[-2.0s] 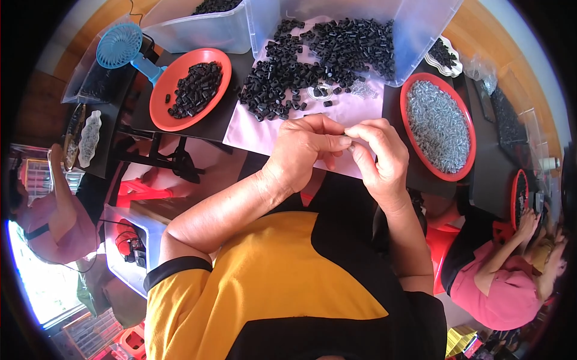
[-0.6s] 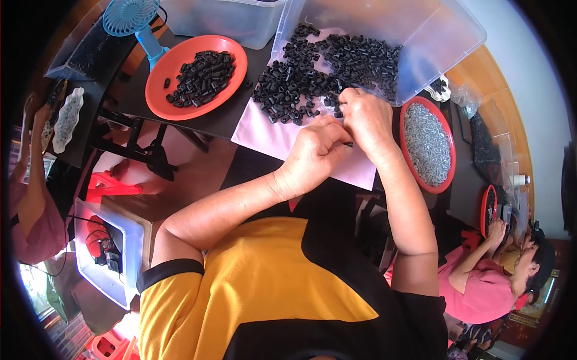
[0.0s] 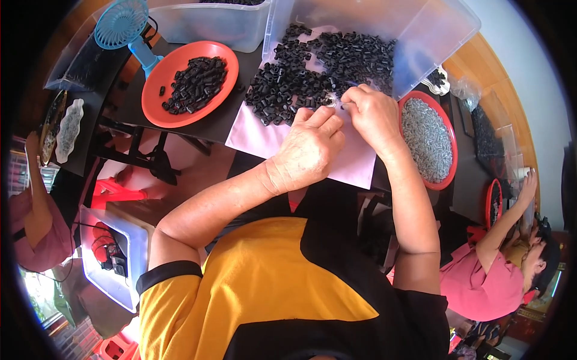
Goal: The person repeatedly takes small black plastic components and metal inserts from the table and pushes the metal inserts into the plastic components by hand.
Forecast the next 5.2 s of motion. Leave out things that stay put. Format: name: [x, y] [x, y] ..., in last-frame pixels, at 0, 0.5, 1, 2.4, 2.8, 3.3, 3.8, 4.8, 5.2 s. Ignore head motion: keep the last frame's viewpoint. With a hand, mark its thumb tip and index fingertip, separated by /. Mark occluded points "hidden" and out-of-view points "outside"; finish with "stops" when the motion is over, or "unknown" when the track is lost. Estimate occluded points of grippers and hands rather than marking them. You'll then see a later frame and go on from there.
small black plastic component: hidden hidden hidden [324, 131] [335, 128] [340, 136] [340, 141] [340, 140] hidden
left hand: [331, 149]/[336, 140] [312, 142]/[318, 130] [317, 151]/[323, 138] [321, 139]/[324, 133] [331, 132]/[334, 131] [334, 142]/[336, 140] [333, 145]/[335, 143] [333, 146]/[336, 144] [322, 145]/[331, 144]
right hand: [355, 103]/[352, 102] [354, 96]/[348, 89] [357, 112]/[353, 108] [349, 116]/[348, 111] [341, 128]/[339, 123] [345, 135]/[345, 126] [353, 137]/[346, 131] [344, 142]/[342, 134] [326, 153]/[329, 139]

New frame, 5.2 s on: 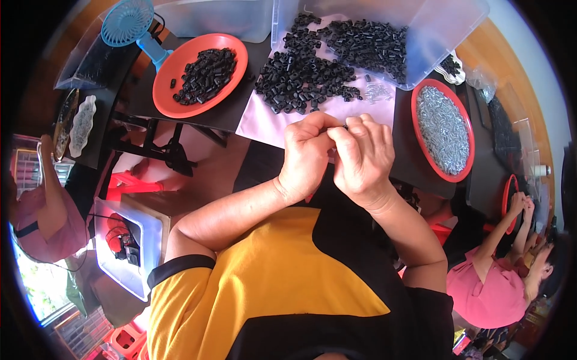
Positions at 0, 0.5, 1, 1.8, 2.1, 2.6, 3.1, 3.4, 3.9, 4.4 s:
small black plastic component: hidden hidden hidden hidden hidden hidden [356, 125] [350, 127] [344, 129] [340, 131]
left hand: [333, 132]/[342, 131] [329, 130]/[339, 125] [324, 133]/[333, 131] [260, 85]/[267, 84] [233, 75]/[232, 69] [343, 142]/[344, 139] [359, 134]/[361, 118] [349, 134]/[351, 121] [329, 137]/[338, 131] [333, 135]/[337, 128]
right hand: [337, 141]/[339, 126] [333, 138]/[336, 120] [329, 142]/[331, 128] [376, 92]/[373, 85] [372, 77]/[374, 76] [375, 81]/[375, 77] [361, 125]/[359, 125] [366, 129]/[355, 129] [377, 107]/[375, 103] [370, 107]/[374, 104]

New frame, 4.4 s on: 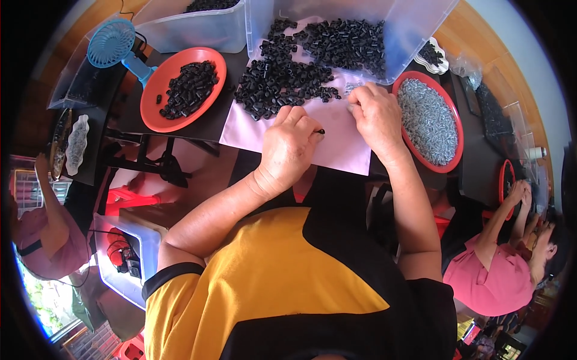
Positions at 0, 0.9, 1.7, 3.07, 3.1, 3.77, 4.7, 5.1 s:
small black plastic component: [321, 131] [332, 121] [319, 126] [328, 129] [330, 129] [329, 132] [309, 114] [316, 117]
left hand: [315, 136]/[318, 129] [330, 128]/[328, 123] [316, 134]/[314, 127] [322, 132]/[321, 130] [323, 131]/[323, 130] [326, 136]/[330, 132] [305, 116]/[310, 114] [313, 121]/[315, 120]
right hand: [352, 105]/[355, 101] [342, 112]/[339, 110] [334, 126]/[338, 120] [332, 134]/[332, 123] [332, 134]/[334, 123] [347, 96]/[345, 92] [329, 115]/[330, 113] [331, 110]/[325, 107]

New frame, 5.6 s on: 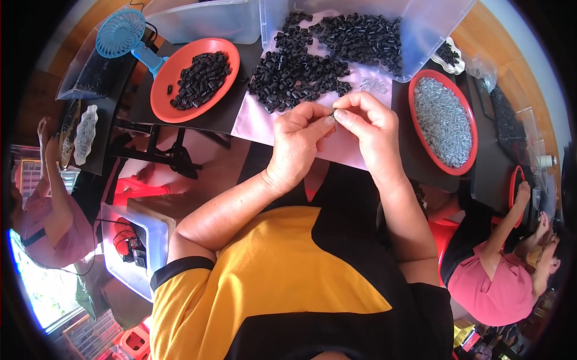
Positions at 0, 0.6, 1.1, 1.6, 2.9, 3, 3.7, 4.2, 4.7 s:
left hand: [332, 118]/[333, 119] [334, 122]/[336, 122] [335, 130]/[336, 127] [332, 132]/[335, 128] [329, 131]/[338, 127] [328, 131]/[338, 126] [254, 84]/[258, 83] [300, 125]/[301, 119] [342, 123]/[346, 134]
right hand: [338, 111]/[336, 107] [350, 114]/[340, 107] [349, 117]/[345, 114] [350, 120]/[344, 117] [330, 137]/[328, 121] [330, 137]/[327, 121] [346, 101]/[341, 91] [331, 100]/[327, 93] [349, 135]/[356, 126]

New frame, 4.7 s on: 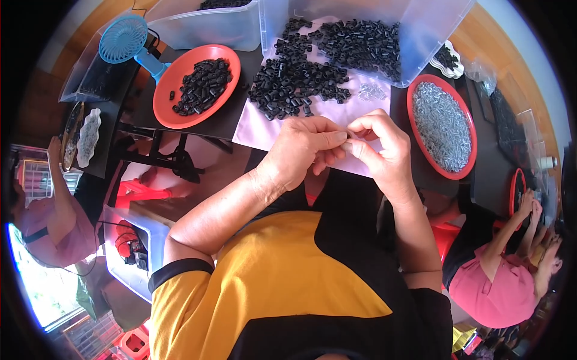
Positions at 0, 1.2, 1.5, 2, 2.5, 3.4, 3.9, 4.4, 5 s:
small black plastic component: [348, 137] [329, 119] [337, 119] [335, 124] stops
left hand: [341, 129]/[345, 140] [328, 123]/[330, 122] [334, 123]/[336, 120] [333, 127]/[333, 126] [333, 132]/[333, 129] [330, 128]/[331, 126] [331, 129]/[332, 126] [331, 128]/[332, 127] [332, 132]/[331, 131]
right hand: [348, 142]/[354, 132] [344, 106]/[350, 108] [343, 113]/[342, 117] [339, 117]/[338, 114] [345, 127]/[340, 122] [342, 125]/[339, 120] [340, 124]/[339, 120] [344, 125]/[341, 117] [346, 126]/[338, 118]

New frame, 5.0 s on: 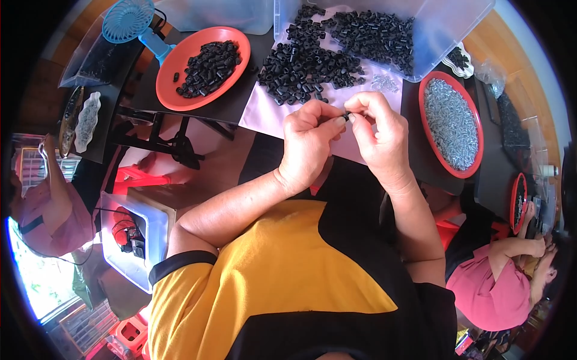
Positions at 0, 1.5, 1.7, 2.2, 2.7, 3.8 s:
left hand: [342, 121]/[341, 120] [349, 131]/[352, 127] [348, 131]/[353, 127] [350, 126]/[350, 125] [348, 124]/[349, 123] [351, 118]/[355, 124]
right hand: [358, 115]/[351, 107] [373, 103]/[369, 96] [381, 93]/[379, 88] [372, 108]/[374, 105] [364, 121]/[359, 119] [354, 128]/[359, 116]

